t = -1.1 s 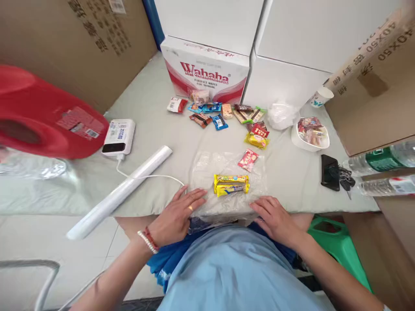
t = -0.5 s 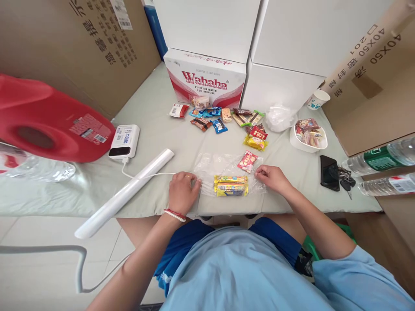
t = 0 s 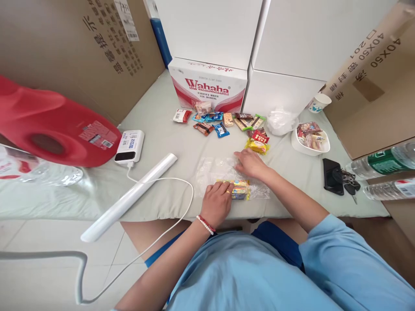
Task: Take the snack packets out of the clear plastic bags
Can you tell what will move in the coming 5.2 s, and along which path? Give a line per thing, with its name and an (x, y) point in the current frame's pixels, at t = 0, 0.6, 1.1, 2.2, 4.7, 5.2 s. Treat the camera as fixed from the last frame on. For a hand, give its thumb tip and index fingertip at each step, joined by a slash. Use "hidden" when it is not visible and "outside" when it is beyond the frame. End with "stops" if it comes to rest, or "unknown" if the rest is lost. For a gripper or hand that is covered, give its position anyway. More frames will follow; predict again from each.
yellow snack packets: (239, 189) (231, 188) (230, 187) (231, 184) (324, 138) (324, 138)
clear plastic wrap: (232, 179) (233, 186) (232, 187) (232, 184) (324, 138) (324, 138)
clear plastic wrap: hidden hidden hidden hidden (284, 116) (278, 104)
left hand: (231, 194)/(236, 186) (227, 194)/(233, 190) (206, 176)/(202, 173) (238, 201)/(243, 188) unknown
right hand: (236, 166)/(235, 156) (237, 191)/(231, 190) (233, 205)/(221, 201) (246, 181)/(245, 183) (292, 113)/(290, 110) (287, 106)/(286, 106)

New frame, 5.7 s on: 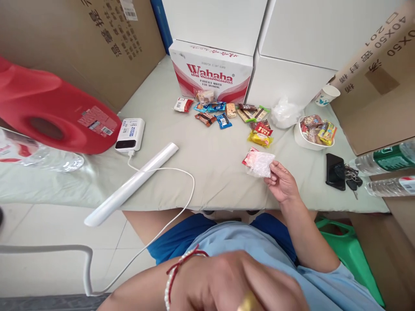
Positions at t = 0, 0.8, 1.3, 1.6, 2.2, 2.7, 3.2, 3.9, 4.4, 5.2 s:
clear plastic wrap: (261, 163) (240, 185) (246, 188) (244, 189) (239, 191) (233, 189) (232, 186) (238, 184) (239, 182) (236, 185)
right hand: (269, 167)/(272, 165) (259, 182)/(258, 185) (260, 181)/(259, 186) (247, 190)/(246, 186) (253, 184)/(253, 185) (257, 183)/(257, 188) (250, 177)/(253, 181) (255, 195)/(259, 183) (233, 203)/(232, 190) (237, 181)/(237, 183)

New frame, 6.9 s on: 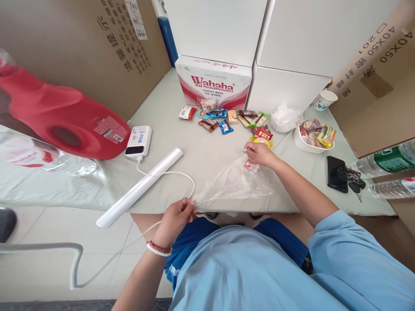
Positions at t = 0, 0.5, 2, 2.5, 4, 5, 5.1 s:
red snack packet: (252, 166) hidden (289, 167) (258, 157) stops
pale pink snack packet: (208, 105) (208, 105) (208, 105) (208, 105) (208, 105) (231, 145) (232, 169)
blue biscuit packet: (219, 113) (219, 113) (219, 113) (219, 113) (225, 105) (216, 114) (216, 114)
left hand: (199, 201)/(195, 208) (210, 179)/(219, 177) (230, 182)/(227, 169) (223, 180)/(221, 168) (217, 184)/(213, 170) stops
right hand: (245, 151)/(245, 154) (228, 154)/(227, 158) (290, 166)/(286, 164) (244, 187)/(241, 173) (229, 107)/(227, 100) (232, 140)/(231, 143) (234, 159)/(232, 163)

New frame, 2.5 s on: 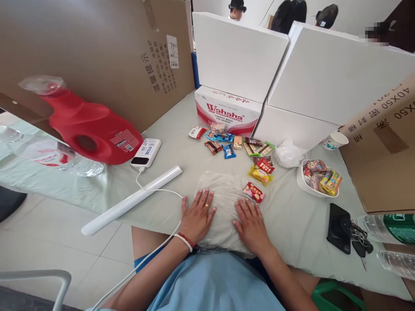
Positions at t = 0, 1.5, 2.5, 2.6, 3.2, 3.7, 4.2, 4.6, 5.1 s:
pale pink snack packet: (217, 128) (217, 128) (228, 175) (224, 200) (223, 198) (229, 210) (233, 210) (227, 206) (221, 206)
blue biscuit packet: (224, 137) (233, 132) (223, 139) stops
left hand: (214, 208)/(215, 194) (206, 211)/(206, 195) stops
right hand: (234, 220)/(233, 204) (235, 135)/(235, 128) (229, 171)/(229, 173) (227, 192)/(226, 193) (230, 200)/(224, 195) (246, 185)/(243, 183) (241, 212)/(230, 205) (231, 215)/(227, 196) (225, 215)/(223, 199)

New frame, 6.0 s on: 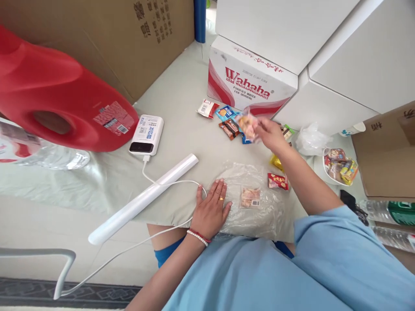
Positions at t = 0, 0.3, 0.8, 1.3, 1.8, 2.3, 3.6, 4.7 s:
clear plastic wrap: (252, 203) (252, 203) (252, 203) (252, 203) (252, 203) (248, 200) (248, 190) (252, 195)
red snack packet: (278, 181) (278, 181) (278, 181) (278, 181) (278, 181) (278, 181) (281, 184) (302, 185)
pink snack packet: (248, 125) (269, 183) (249, 196) (242, 196) (243, 197) (247, 198) (255, 199) (253, 198)
left hand: (230, 203)/(228, 184) (230, 203)/(229, 183) (231, 202)/(229, 184) (230, 202)/(228, 184) (222, 212)/(232, 196) (215, 234)/(220, 234) (254, 207)/(258, 198) (254, 204)/(254, 198)
right hand: (252, 125)/(250, 126) (276, 185)/(269, 182) (254, 210)/(251, 194) (249, 208)/(244, 193) (253, 217)/(252, 195) (276, 242)/(270, 239) (275, 193)/(271, 192) (256, 179)/(256, 178)

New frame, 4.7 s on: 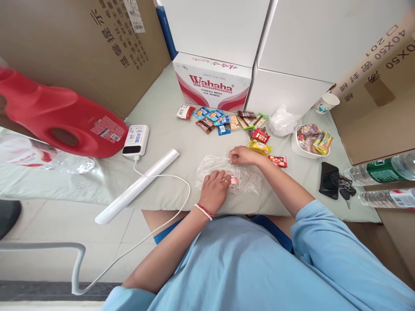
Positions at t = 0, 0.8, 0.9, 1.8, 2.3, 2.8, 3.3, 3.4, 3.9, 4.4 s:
clear plastic wrap: (231, 177) (224, 180) (225, 180) (222, 183) (224, 182) (227, 181) (235, 183) (236, 184) (219, 176) (224, 178)
pink snack packet: (233, 180) (226, 181) (226, 180) (223, 183) (223, 182) (225, 181) (228, 181) (228, 181) (219, 176) (224, 178)
left hand: (229, 182)/(231, 178) (222, 184)/(225, 184) (221, 183)/(224, 182) (210, 182)/(203, 175) (207, 183)/(203, 186) (224, 188)/(227, 181) (226, 193)/(229, 180) (226, 194)/(229, 180) (221, 194)/(227, 184) (224, 178)/(220, 176)
right hand: (232, 163)/(233, 162) (230, 186)/(221, 183) (230, 187)/(221, 185) (228, 190)/(218, 185) (228, 189)/(217, 185) (235, 186)/(227, 180) (249, 186)/(250, 185) (251, 184)/(253, 185) (221, 176)/(221, 179) (228, 179)/(226, 183)

